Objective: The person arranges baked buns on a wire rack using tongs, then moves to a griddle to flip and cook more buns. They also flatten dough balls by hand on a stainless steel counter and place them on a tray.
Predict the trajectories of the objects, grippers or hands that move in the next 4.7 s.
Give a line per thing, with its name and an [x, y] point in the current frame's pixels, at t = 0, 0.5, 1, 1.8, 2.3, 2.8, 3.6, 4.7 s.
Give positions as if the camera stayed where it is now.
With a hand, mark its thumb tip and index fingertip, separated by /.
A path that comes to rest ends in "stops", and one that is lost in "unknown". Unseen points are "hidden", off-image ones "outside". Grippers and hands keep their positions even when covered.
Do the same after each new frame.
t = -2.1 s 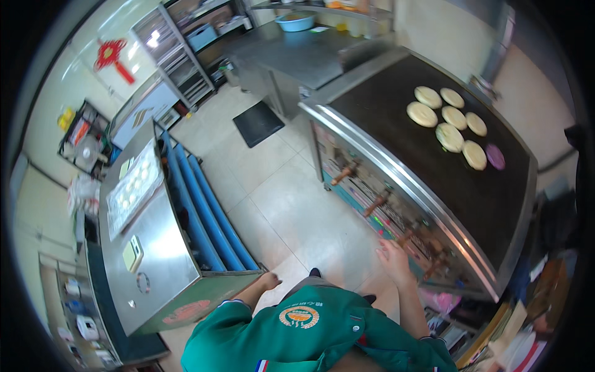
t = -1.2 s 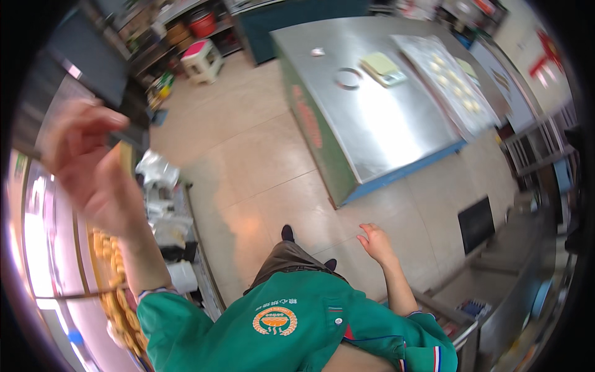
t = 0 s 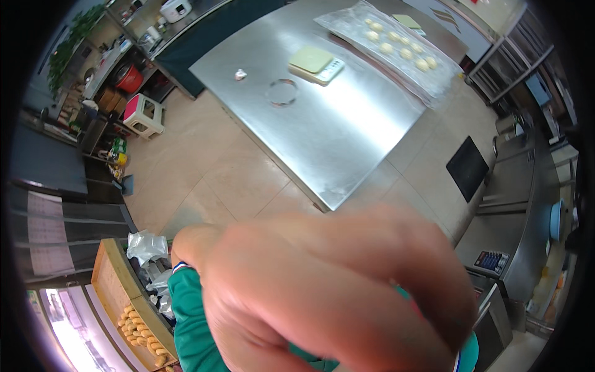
clear plastic container of white powder with blue clips: hidden hidden hidden [560, 86] [560, 86] [560, 86] [560, 94] [539, 118]
left hand: outside [571, 168]/[571, 182] [547, 70]/[548, 75] [497, 67]/[495, 69] [519, 74]/[518, 75] [533, 82]/[532, 84] [558, 81]/[560, 87] [541, 128]/[535, 128]
right hand: [364, 230]/[363, 218] [446, 202]/[449, 193] [490, 160]/[490, 157] [526, 109]/[527, 108] [542, 115]/[542, 116] [562, 93]/[563, 97] unknown

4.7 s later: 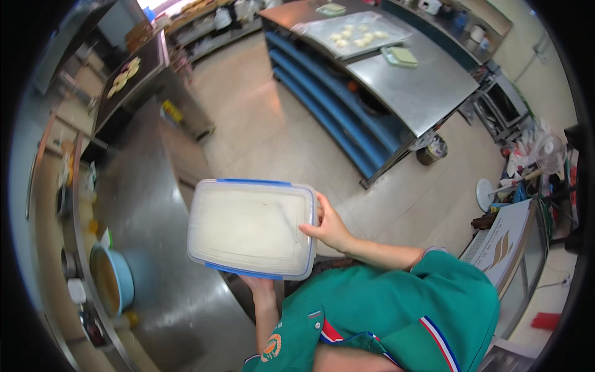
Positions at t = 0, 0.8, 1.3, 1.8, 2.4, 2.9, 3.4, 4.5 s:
clear plastic container of white powder with blue clips: [253, 231] [391, 102] [411, 85] [412, 77] [413, 71] [408, 86] [322, 76] [150, 222]
translucent plastic container lid: [251, 229] [394, 97] [411, 84] [412, 79] [446, 48] [433, 70] hidden hidden
left hand: [235, 257]/[245, 237] [361, 85]/[372, 101] [388, 77]/[385, 86] [389, 73]/[386, 72] [397, 71]/[392, 67] [389, 81]/[389, 81] [304, 89]/[301, 91] [173, 240]/[170, 242]
right hand: [304, 227]/[310, 194] [409, 123]/[421, 128] [431, 103]/[428, 109] [429, 94]/[431, 98] [449, 65]/[451, 62] [438, 103]/[442, 105] [357, 85]/[353, 89] [154, 198]/[138, 184]

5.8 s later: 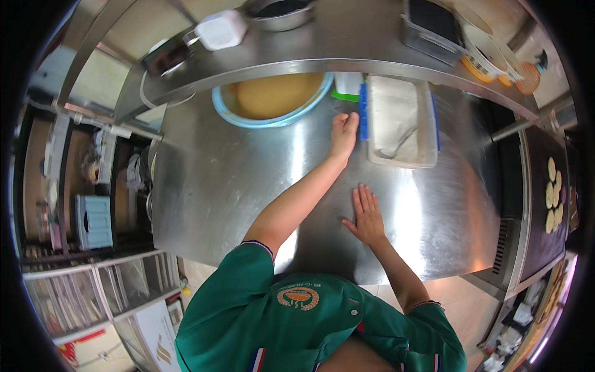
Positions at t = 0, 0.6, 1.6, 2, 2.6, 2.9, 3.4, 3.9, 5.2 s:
light blue basin of batter: [271, 95] [268, 99] [127, 212] [135, 216] [155, 203] [156, 203] [147, 204] stops
left hand: [348, 117]/[341, 119] [263, 124]/[266, 123] [135, 242]/[137, 237] [144, 241]/[145, 239] [163, 224]/[165, 223] [162, 223]/[166, 227] [154, 218]/[155, 218] [188, 206]/[174, 194] outside
right hand: [343, 220]/[357, 190] [334, 199]/[345, 178] [147, 203]/[146, 196] [151, 203]/[152, 202] [153, 193]/[159, 203] [134, 173]/[132, 187] [164, 194]/[163, 200] [337, 341]/[331, 330] outside

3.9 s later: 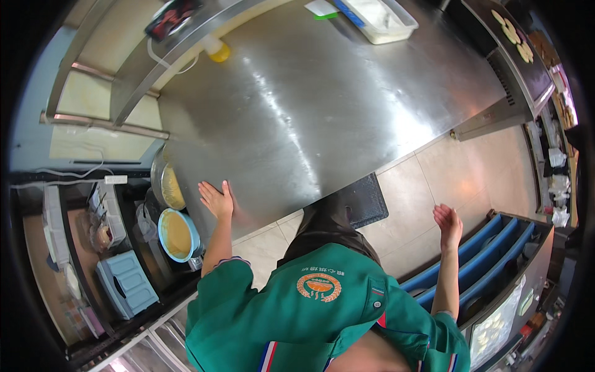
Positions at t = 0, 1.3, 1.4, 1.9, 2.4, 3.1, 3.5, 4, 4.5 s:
clear plastic container of white powder with blue clips: [377, 17] [377, 17] [377, 17] [377, 17] [377, 17] [366, 13] [308, 27] [295, 30] [296, 36]
metal baking tray: [493, 330] [497, 320] [501, 317] [508, 273] [497, 128] [440, 85] [434, 67] [418, 45] [411, 43]
clear plastic sheet: [493, 330] [500, 320] [504, 317] [515, 271] [519, 121] [453, 65] [449, 38] [425, 16] outside
left hand: [225, 181]/[204, 181] [495, 280]/[491, 275] [489, 298]/[484, 291] [500, 243]/[499, 242] [426, 145]/[420, 140] [351, 32]/[346, 34] [269, 50]/[264, 57] [285, 57]/[287, 62] [348, 60]/[346, 65]
right hand: [452, 208]/[439, 205] [465, 327]/[463, 331] [467, 320]/[465, 324] [471, 318]/[469, 314] [503, 188]/[504, 191] [474, 136]/[472, 141] [472, 112]/[468, 118] [440, 92]/[433, 95] [420, 92]/[420, 87]

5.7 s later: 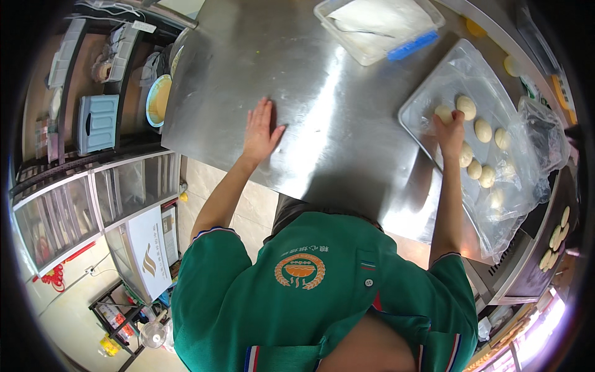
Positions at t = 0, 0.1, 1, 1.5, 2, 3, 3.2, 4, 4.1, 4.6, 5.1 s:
pale dough piece: [443, 114] [445, 121] [260, 79] [262, 78] [257, 76] [262, 76] [266, 78] [257, 76] [258, 76] [231, 95] [230, 94]
pale dough piece: [465, 154] [465, 154] [465, 154] [465, 154] [463, 151] [274, 24] [279, 45] [288, 49] [289, 49] [283, 79] [283, 79]
left hand: [284, 127]/[270, 102] [270, 124]/[254, 101] [285, 74]/[288, 53] [259, 52]/[258, 50] [260, 52]/[259, 49] [271, 65]/[268, 46] [273, 67]/[265, 47] [255, 69]/[251, 52] [255, 68]/[253, 56] [235, 81]/[235, 63] [279, 87]/[280, 60]
right hand: [436, 114]/[452, 111] [437, 116]/[455, 111] [412, 116]/[428, 108] [387, 122]/[393, 108] [456, 146]/[461, 144] [271, 40]/[260, 25] [274, 46]/[269, 28] [290, 42]/[295, 30] [290, 44]/[296, 39] [347, 81]/[349, 75] [480, 125]/[489, 129]

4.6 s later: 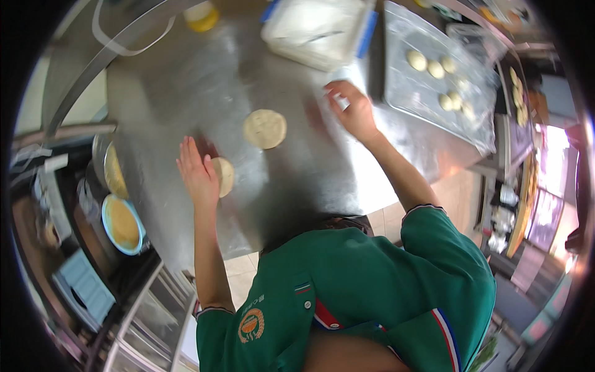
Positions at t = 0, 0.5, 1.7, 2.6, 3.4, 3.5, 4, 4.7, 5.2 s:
pale dough piece: [416, 60] [416, 60] [213, 105] [208, 121] [229, 92] stops
pale dough piece: [435, 69] [432, 68] [165, 180] [163, 166] [161, 192] stops
pale dough piece: [455, 100] [455, 100] [455, 100] [455, 100] [455, 100] [455, 100] [451, 99] [324, 116] [155, 135]
pale dough piece: [449, 64] [449, 64] [449, 64] [449, 64] [449, 64] [449, 64] [449, 64] [444, 70] [407, 40]
left hand: [210, 161]/[197, 141] [264, 138]/[249, 111] [175, 172]/[160, 154] [184, 158]/[165, 139] [162, 195]/[142, 187] [174, 193]/[151, 180] [310, 127]/[311, 103] [316, 115]/[308, 103] [172, 130]/[158, 116]
right hand: [335, 96]/[334, 90] [431, 67]/[437, 65] [227, 118]/[209, 104] [194, 142]/[183, 115] [291, 103]/[290, 88] [350, 98]/[351, 86] [451, 96]/[458, 104] [439, 71]/[446, 68] [393, 45]/[405, 31]

